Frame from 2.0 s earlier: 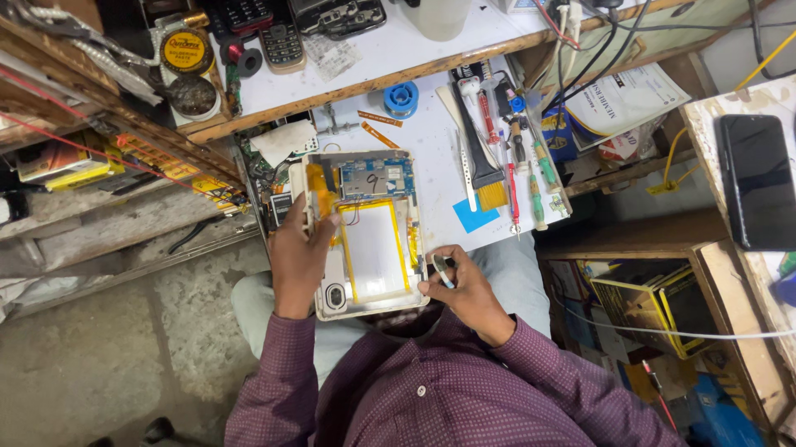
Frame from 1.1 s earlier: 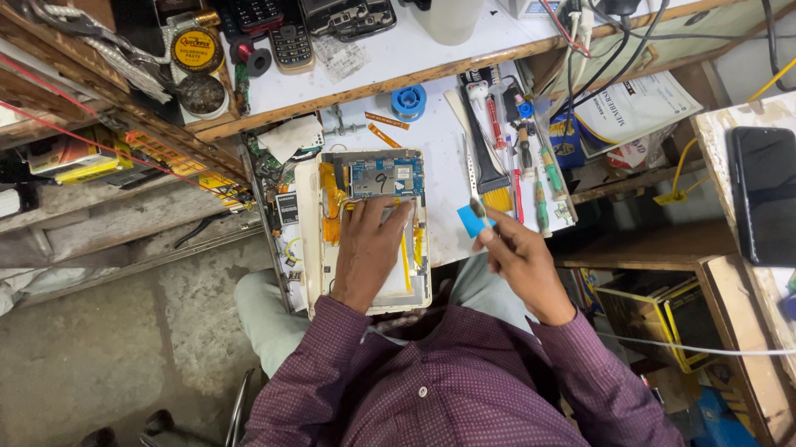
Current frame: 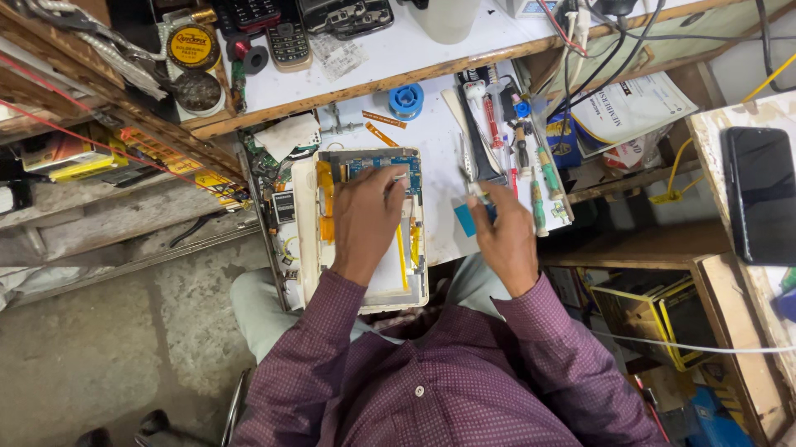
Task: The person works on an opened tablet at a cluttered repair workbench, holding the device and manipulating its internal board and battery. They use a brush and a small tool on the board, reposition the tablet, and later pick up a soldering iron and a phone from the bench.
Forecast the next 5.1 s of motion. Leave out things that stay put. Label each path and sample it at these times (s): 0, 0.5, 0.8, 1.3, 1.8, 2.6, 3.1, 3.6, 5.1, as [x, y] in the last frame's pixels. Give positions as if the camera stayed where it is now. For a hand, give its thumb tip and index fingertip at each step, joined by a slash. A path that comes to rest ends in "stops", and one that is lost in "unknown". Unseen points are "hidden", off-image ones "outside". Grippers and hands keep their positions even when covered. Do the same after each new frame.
blue and white toothbrush: [493, 215] [482, 174] [510, 186] [458, 261] [465, 204] [439, 205] [463, 199] [472, 206] [462, 207]
metal tweezers: [469, 161] [465, 181] [462, 193] [393, 238] [352, 204] [360, 203] [348, 210] [360, 196] [359, 199]
left hand: [402, 183]/[401, 173] [374, 200]/[372, 192] [430, 240]/[421, 204] [384, 237]/[391, 226] [341, 202]/[335, 198] [349, 198]/[344, 196] [359, 200]/[359, 201] [370, 187]/[366, 191] [369, 189]/[367, 192]
right hand: [472, 202]/[478, 184] [452, 163]/[469, 160] [492, 163]/[488, 175] [439, 241]/[425, 247] [435, 194]/[429, 192] [407, 202]/[406, 206] [435, 186]/[429, 188] [445, 195]/[440, 194] [434, 203]/[431, 195]

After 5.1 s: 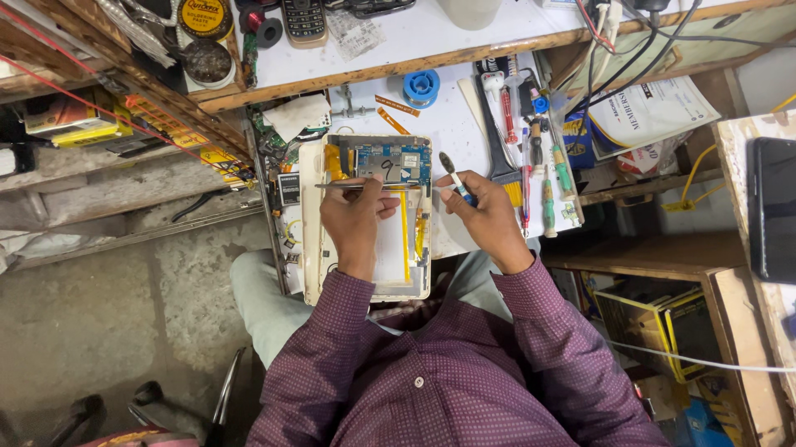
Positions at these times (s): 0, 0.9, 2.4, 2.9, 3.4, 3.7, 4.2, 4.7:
blue and white toothbrush: [470, 201] [479, 202] [480, 182] [477, 187] [477, 183] [459, 181] [452, 179] [455, 175]
right hand: [442, 195]/[439, 187] [457, 200]/[448, 181] [457, 196]/[438, 182] [451, 199]/[435, 187] [451, 185]/[441, 168] [435, 187]/[421, 172] [429, 189]/[420, 180] [419, 183]/[417, 171]

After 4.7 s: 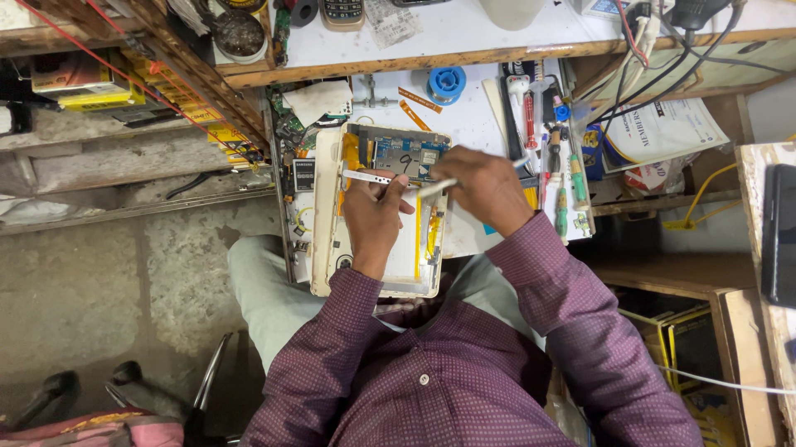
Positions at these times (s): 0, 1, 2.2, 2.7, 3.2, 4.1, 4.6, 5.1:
blue and white toothbrush: [474, 175] [495, 195] [482, 187] [565, 138] outside [616, 86] [489, 199] [486, 190]
right hand: [437, 180]/[435, 168] [471, 196]/[455, 180] [472, 190]/[451, 177] [546, 130]/[543, 97] outside [577, 79]/[565, 66] [460, 196]/[445, 180] [461, 190]/[443, 177]

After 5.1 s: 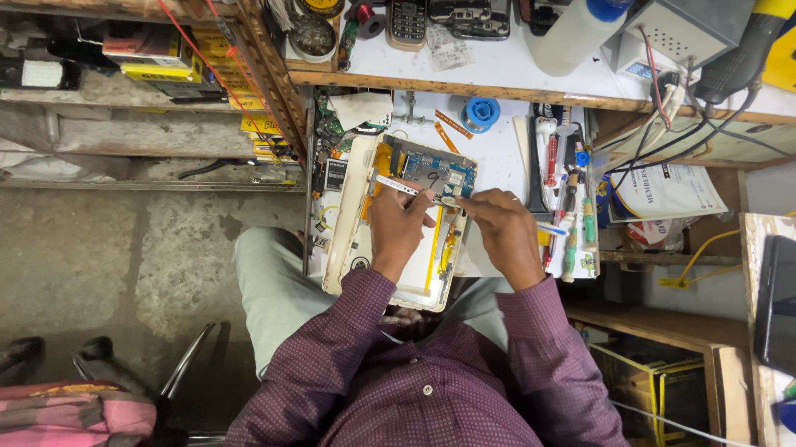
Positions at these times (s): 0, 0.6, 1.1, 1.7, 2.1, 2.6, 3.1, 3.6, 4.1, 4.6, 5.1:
blue and white toothbrush: [504, 217] [526, 209] [509, 203] [515, 204] [510, 211] [506, 219] [512, 222] [526, 226] [491, 211] [531, 226] [516, 234]
metal tweezers: [413, 191] [413, 191] [412, 191] [413, 191] [413, 192] [413, 191] [413, 191] [404, 184] [351, 171] [322, 176] [378, 216]
left hand: [431, 192]/[421, 192] [431, 193]/[421, 193] [431, 193]/[422, 193] [432, 194]/[421, 192] [432, 193]/[422, 192] [432, 194]/[421, 193] [431, 194]/[420, 192] [423, 186]/[413, 184] [366, 167]/[362, 167] [336, 177]/[333, 174] [381, 222]/[372, 221]
right hand: [479, 214]/[465, 198] [498, 204]/[484, 187] [481, 204]/[465, 185] [485, 205]/[471, 186] [485, 212]/[471, 193] [477, 225]/[464, 208] [481, 225]/[468, 209] [495, 219]/[495, 195] [463, 207]/[463, 192] [496, 213]/[502, 200] [484, 223]/[486, 210]

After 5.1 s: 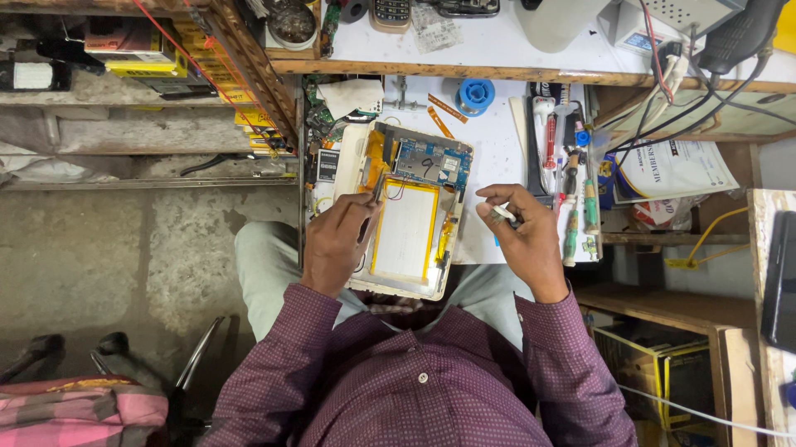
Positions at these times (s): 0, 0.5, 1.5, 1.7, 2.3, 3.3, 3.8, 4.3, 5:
blue and white toothbrush: [512, 220] [507, 220] [424, 153] [415, 148] [405, 138] [436, 136] [413, 112] stops
metal tweezers: [372, 206] [358, 198] [345, 195] [322, 200] [331, 158] [353, 157] stops
left hand: [376, 212]/[366, 211] [371, 194]/[360, 197] [357, 192]/[347, 194] [331, 191]/[321, 195] [358, 161]/[359, 159] [374, 153]/[365, 147] stops
right hand: [480, 209]/[482, 196] [478, 216]/[478, 196] [397, 158]/[379, 135] [388, 153]/[376, 129] [369, 151]/[370, 129] [400, 136]/[390, 124] [386, 140]/[377, 134] stops

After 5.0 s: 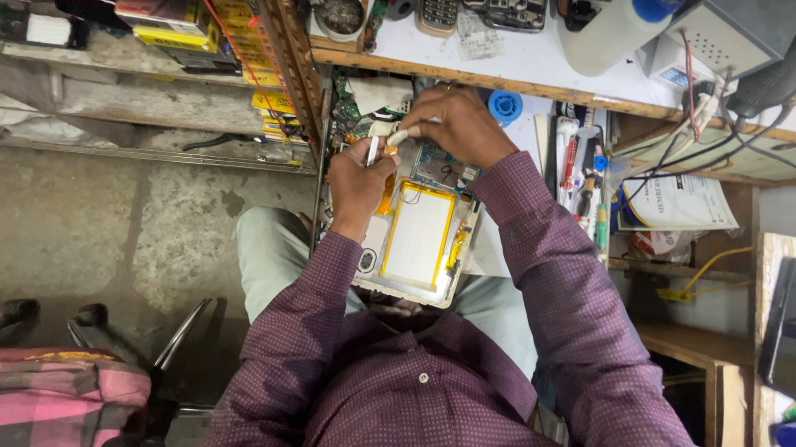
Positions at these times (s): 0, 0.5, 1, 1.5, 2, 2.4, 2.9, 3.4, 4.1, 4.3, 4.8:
blue and white toothbrush: [438, 114] [441, 119] [461, 114] [438, 121] [483, 118] [483, 122] [468, 124] [466, 124] [458, 118] [480, 115] [456, 158]
right hand: [405, 138]/[399, 135] [411, 136]/[404, 128] [421, 123]/[416, 114] [409, 143]/[401, 136] [441, 130]/[438, 122] [445, 141]/[439, 132] [439, 152]/[432, 147] [442, 149]/[436, 144] [433, 139]/[426, 134] [443, 127]/[436, 118] [419, 155]/[415, 143]

